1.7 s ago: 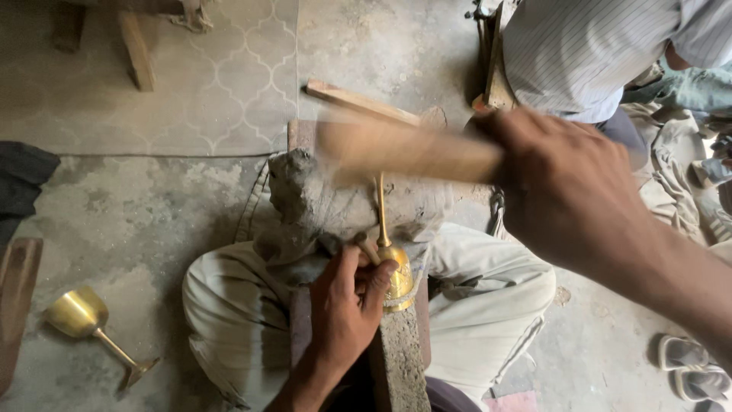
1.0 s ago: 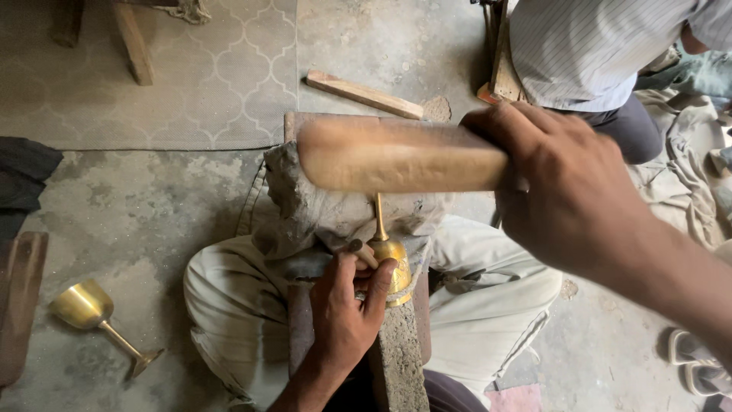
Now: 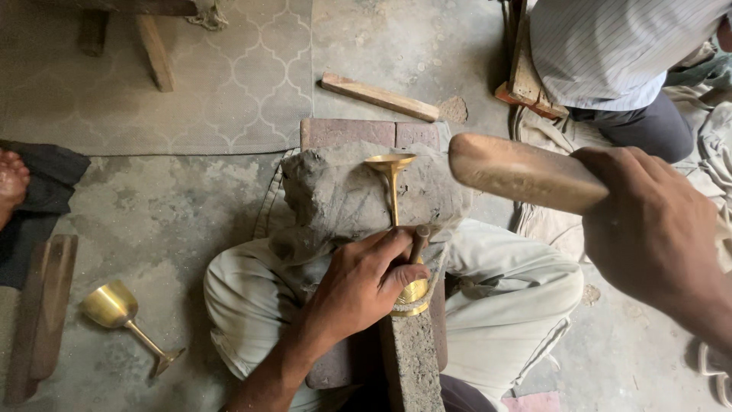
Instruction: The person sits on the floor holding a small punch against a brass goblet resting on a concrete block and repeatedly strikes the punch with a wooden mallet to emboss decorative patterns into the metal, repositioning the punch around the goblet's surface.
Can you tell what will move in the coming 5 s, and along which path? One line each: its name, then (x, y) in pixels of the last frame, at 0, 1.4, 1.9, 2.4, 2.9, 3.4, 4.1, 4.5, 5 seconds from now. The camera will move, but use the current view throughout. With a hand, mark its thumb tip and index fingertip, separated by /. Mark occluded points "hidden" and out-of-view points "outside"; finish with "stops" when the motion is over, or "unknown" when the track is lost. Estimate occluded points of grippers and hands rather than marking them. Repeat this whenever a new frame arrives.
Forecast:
wooden mallet bar: (560, 187) (615, 252) (551, 199) (478, 168) (554, 236) (565, 297) (588, 251) (554, 223) (559, 185)
small metal punch: (417, 246) (377, 246) (372, 250) (366, 245) (445, 244) (471, 269) (454, 240) (452, 239) (367, 251)
left hand: (426, 274)/(409, 252) (407, 267)/(400, 257) (399, 260)/(384, 260) (395, 262)/(377, 258) (442, 271)/(438, 243) (435, 267)/(470, 266) (444, 268)/(449, 232) (443, 264)/(444, 235) (402, 262)/(384, 263)
right hand: (600, 204)/(588, 165) (598, 263)/(615, 223) (576, 191)/(555, 165) (513, 170)/(489, 144) (565, 245)/(556, 212) (532, 304)/(557, 278) (545, 277)/(573, 247) (572, 229)/(571, 201) (594, 198)/(584, 157)

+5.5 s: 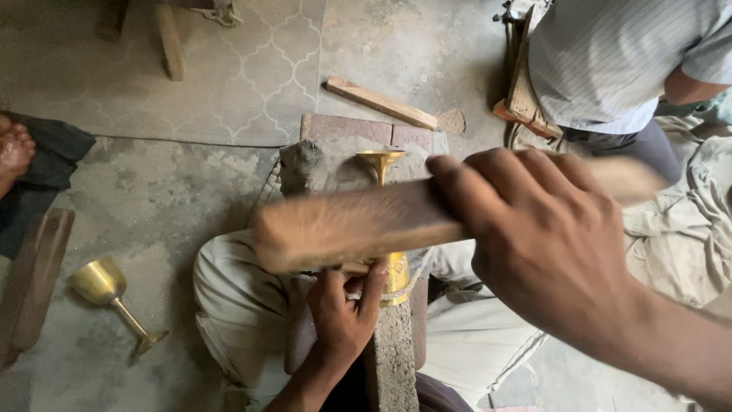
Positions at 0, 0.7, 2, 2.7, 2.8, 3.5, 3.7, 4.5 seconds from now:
wooden mallet bar: (452, 209) (519, 187) (546, 249) (502, 299) (476, 300) (434, 353) (434, 353) (544, 237)
small metal punch: (355, 269) (371, 251) (440, 257) (363, 225) (322, 231) (343, 262) (316, 245) (396, 221)
engraved brass goblet: (395, 263) (395, 263) (395, 263) (395, 263) (395, 263) (383, 249) (380, 203) (380, 203)
left hand: (382, 267)/(367, 261) (391, 266)/(381, 261) (429, 281)/(424, 255) (378, 244)/(373, 234) (348, 249)/(340, 242) (356, 282)/(344, 269) (341, 265)/(331, 253) (401, 249)/(387, 226)
right hand: (473, 186)/(456, 160) (515, 185)/(495, 163) (520, 276)/(530, 248) (488, 324)/(509, 301) (471, 324)/(492, 303) (412, 248)/(410, 244) (443, 263)/(447, 269) (499, 270)/(523, 238)

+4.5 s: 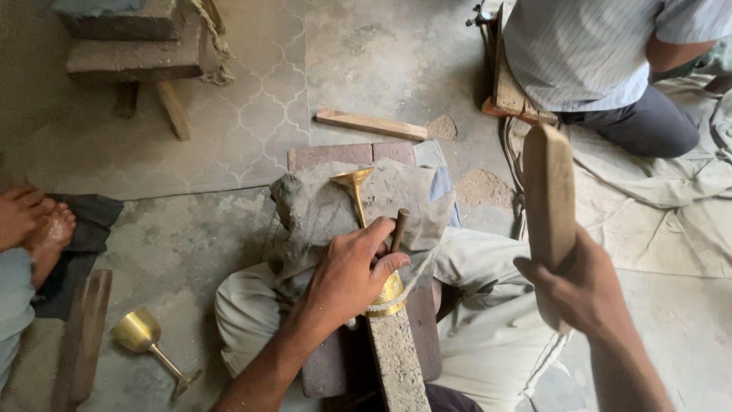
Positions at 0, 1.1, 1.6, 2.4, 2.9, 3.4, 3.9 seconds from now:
wooden mallet bar: (552, 223) (534, 316) (580, 294) (717, 262) (535, 221) (517, 174) (526, 171)
small metal punch: (398, 232) (459, 287) (459, 262) (459, 251) (452, 248) (395, 253) (408, 238)
left hand: (408, 259)/(390, 238) (435, 280)/(463, 277) (439, 286)/(454, 258) (441, 277)/(451, 250) (438, 267)/(449, 243) (412, 266)/(397, 255) (421, 260)/(402, 249)
right hand: (517, 265)/(537, 228) (524, 334)/(549, 309) (547, 323)/(570, 294) (684, 282)/(697, 249) (549, 235)/(552, 202) (529, 168)/(504, 161) (570, 168)/(539, 149)

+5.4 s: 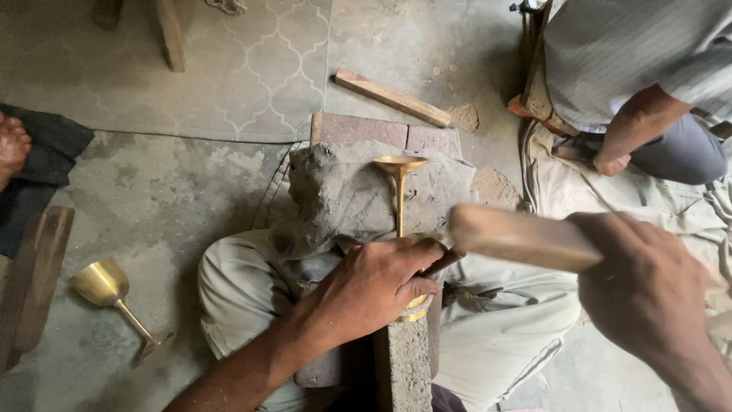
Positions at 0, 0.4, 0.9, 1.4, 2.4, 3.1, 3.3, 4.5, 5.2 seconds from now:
wooden mallet bar: (560, 246) (572, 272) (628, 274) (555, 304) (532, 211) (566, 253) (540, 261) (547, 200) (549, 177)
small metal punch: (444, 261) (449, 274) (447, 262) (465, 289) (382, 258) (438, 259) (430, 261) (384, 222) (416, 236)
left hand: (440, 293)/(440, 255) (442, 300)/(446, 268) (446, 293)/(444, 255) (435, 285)/(460, 273) (401, 271)/(385, 253) (429, 289)/(433, 251) (425, 288)/(431, 249) (402, 246)/(392, 222) (421, 262)/(407, 238)
right hand: (584, 263)/(578, 226) (591, 287)/(589, 254) (608, 291)/(633, 261) (545, 311)/(563, 289) (550, 203)/(526, 177) (547, 268)/(554, 241) (551, 273)/(555, 244) (585, 224)/(565, 192) (538, 233)/(536, 196)

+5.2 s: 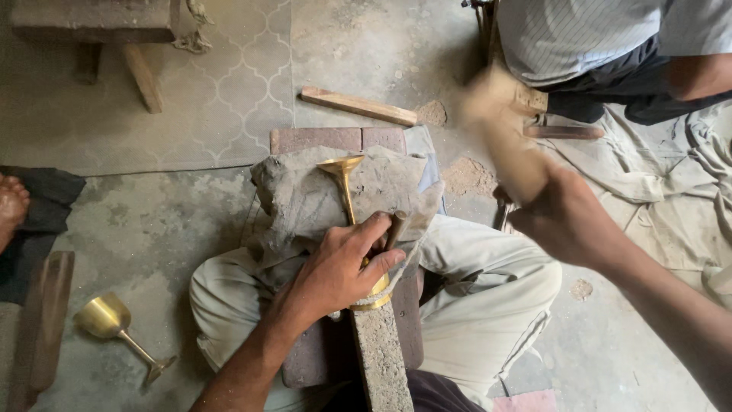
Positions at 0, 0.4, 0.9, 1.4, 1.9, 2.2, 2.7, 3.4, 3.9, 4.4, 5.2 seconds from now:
wooden mallet bar: (517, 154) (522, 150) (518, 155) (530, 152) (518, 152) (504, 208) (504, 193) (499, 202) (496, 138) (484, 130) (485, 137)
small metal punch: (395, 231) (394, 230) (393, 233) (389, 238) (384, 243) (381, 249) (377, 246) (342, 228) (375, 242) (383, 242) (385, 244)
left hand: (402, 255)/(387, 235) (403, 256)/(388, 235) (401, 259)/(387, 240) (399, 263)/(387, 242) (394, 267)/(385, 245) (392, 268)/(381, 251) (389, 268)/(378, 254) (371, 254)/(363, 241) (388, 267)/(380, 250) (394, 270)/(388, 248) (397, 272)/(391, 250)
right hand: (516, 211)/(508, 176) (517, 206)/(501, 166) (522, 217)/(502, 174) (526, 214)/(506, 182) (514, 214)/(498, 190) (533, 208)/(507, 178) (534, 207)/(513, 179) (538, 220)/(517, 187) (486, 222)/(482, 172) (471, 207)/(457, 183) (482, 197)/(470, 185)

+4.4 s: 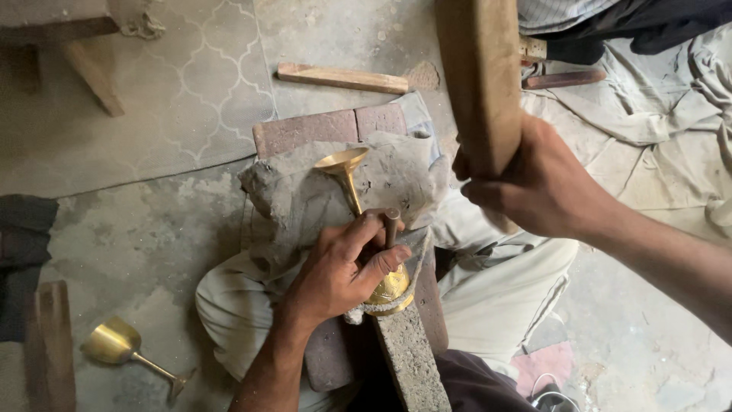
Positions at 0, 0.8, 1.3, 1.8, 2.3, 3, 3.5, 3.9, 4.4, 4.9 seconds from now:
wooden mallet bar: (486, 97) (487, 104) (471, 140) (476, 201) (504, 193) (487, 186) (485, 191) (527, 194) (525, 194) (504, 181)
small metal punch: (391, 229) (394, 231) (391, 229) (348, 219) (376, 240) (352, 250) (352, 247) (360, 252) (372, 253) (378, 255)
left hand: (407, 257)/(397, 235) (410, 260)/(400, 237) (407, 258)/(402, 230) (378, 239)/(365, 229) (391, 254)/(378, 241) (373, 260)/(360, 254) (375, 259)/(363, 243) (383, 261)/(371, 244) (394, 263)/(381, 245) (399, 268)/(389, 243)
right hand: (479, 181)/(462, 158) (489, 170)/(476, 158) (497, 181)/(486, 164) (518, 211)/(510, 174) (528, 228)/(530, 184) (536, 225)/(506, 156) (528, 205)/(486, 149) (532, 194)/(480, 152) (549, 197)/(502, 154) (556, 208)/(521, 165)

